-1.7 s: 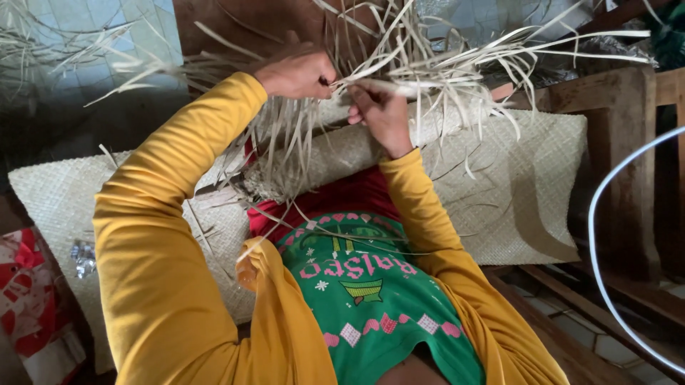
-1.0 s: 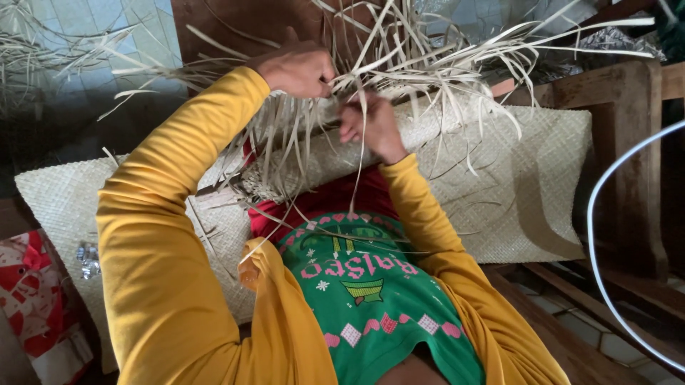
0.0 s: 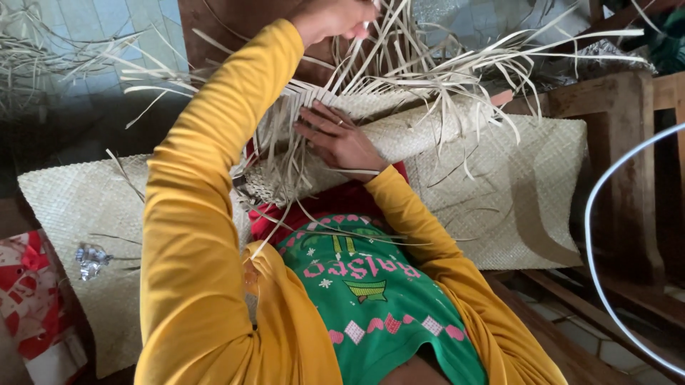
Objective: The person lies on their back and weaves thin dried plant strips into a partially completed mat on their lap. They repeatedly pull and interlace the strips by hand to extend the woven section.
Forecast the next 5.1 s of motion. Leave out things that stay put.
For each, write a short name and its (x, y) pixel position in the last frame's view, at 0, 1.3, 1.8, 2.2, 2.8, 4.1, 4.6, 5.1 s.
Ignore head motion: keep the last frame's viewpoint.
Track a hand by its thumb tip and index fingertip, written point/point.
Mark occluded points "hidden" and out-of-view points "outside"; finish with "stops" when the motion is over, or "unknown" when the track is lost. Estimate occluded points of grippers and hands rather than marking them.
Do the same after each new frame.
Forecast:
left hand: (377, 15)/(369, 23) (337, 54)/(347, 54) unknown
right hand: (309, 144)/(295, 127) (310, 147)/(295, 131) (308, 146)/(294, 133) (311, 147)/(299, 131) (354, 127)/(344, 120) (341, 105)/(341, 103) (342, 100)/(339, 93) (335, 87)/(343, 64)

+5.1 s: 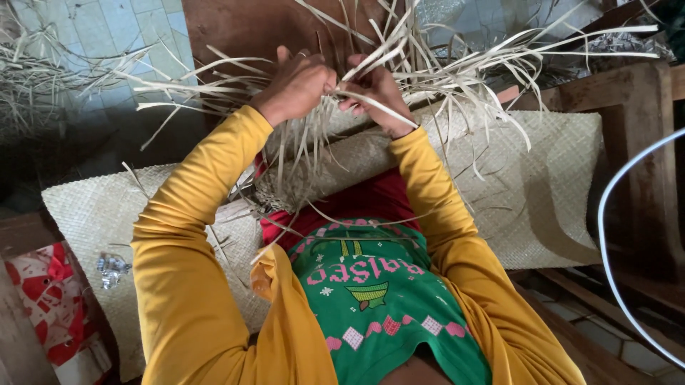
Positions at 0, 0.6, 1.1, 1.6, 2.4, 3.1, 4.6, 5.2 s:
left hand: (314, 88)/(320, 101) (299, 90)/(308, 97) (297, 86)/(310, 96) (307, 89)/(312, 101) (316, 88)/(311, 102) (330, 96)/(324, 99) (317, 99)/(310, 103) (326, 93)/(322, 103)
right hand: (340, 88)/(348, 65) (380, 61)/(385, 66) (334, 136)/(322, 127) (333, 91)/(334, 85) (334, 94)/(336, 91) (331, 107)/(326, 98) (345, 114)/(353, 105) (341, 94)/(342, 94)

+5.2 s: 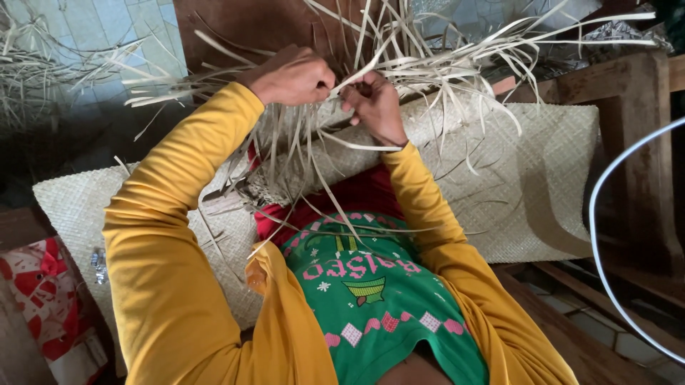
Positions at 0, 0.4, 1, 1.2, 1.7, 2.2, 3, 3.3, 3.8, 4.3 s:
left hand: (325, 88)/(321, 98) (328, 92)/(315, 97) (329, 89)/(310, 88) (336, 93)/(317, 94) (334, 96)/(318, 96) (334, 99)/(327, 94) (322, 75)/(331, 70) (339, 35)/(335, 41) (335, 107)/(328, 104) (316, 62)/(319, 74)
right hand: (341, 89)/(342, 89) (337, 110)/(336, 107) (328, 105)/(332, 123) (328, 111)/(328, 114) (365, 77)/(354, 74) (349, 100)/(364, 100) (395, 40)/(390, 36) (457, 73)/(474, 76) (352, 96)/(353, 90) (338, 92)/(341, 94)

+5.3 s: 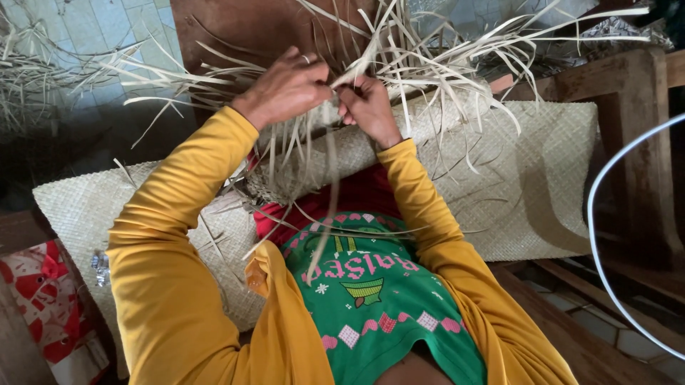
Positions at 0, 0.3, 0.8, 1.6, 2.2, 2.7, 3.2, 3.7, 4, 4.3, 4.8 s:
partly woven rolled straw mat with loose strips: (360, 126) (359, 126) (361, 127) (361, 129) (364, 126) (366, 124) (358, 124) (358, 124) (358, 124) (358, 124) (351, 111)
single thin dried plant strip: hidden hidden hidden hidden (421, 103) (408, 95) (388, 78) (359, 135) (363, 161) (371, 122) hidden
left hand: (316, 105)/(325, 102) (324, 75)/(321, 80) (308, 88)/(308, 93) (345, 178)/(378, 144) (330, 93)/(338, 96) (354, 84)/(355, 84) (281, 114)/(289, 116) (335, 163)/(332, 137) (352, 158)/(351, 145) (367, 181)/(368, 185) (320, 95)/(327, 90)
right hand: (339, 89)/(333, 91) (339, 99)/(326, 100) (342, 98)/(328, 83) (349, 129)/(344, 117) (364, 86)/(362, 79) (354, 81)/(354, 71) (425, 71)/(427, 63) (360, 130)/(363, 120) (354, 158)/(354, 145) (356, 107)/(351, 99) (346, 70)/(328, 68)

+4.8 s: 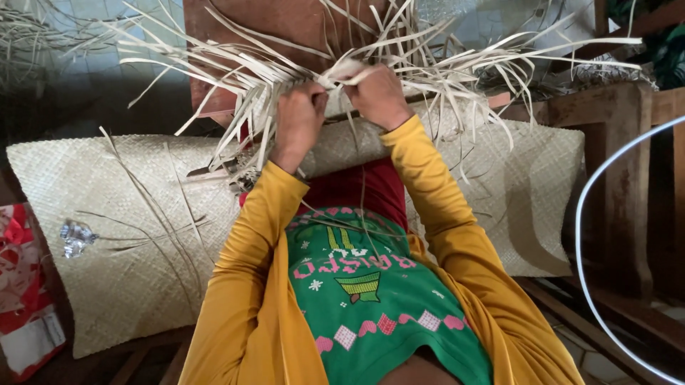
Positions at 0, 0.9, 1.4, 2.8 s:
right hand: (351, 81)/(333, 77) (339, 86)/(329, 90) (343, 88)/(330, 91) (335, 93)/(329, 83)

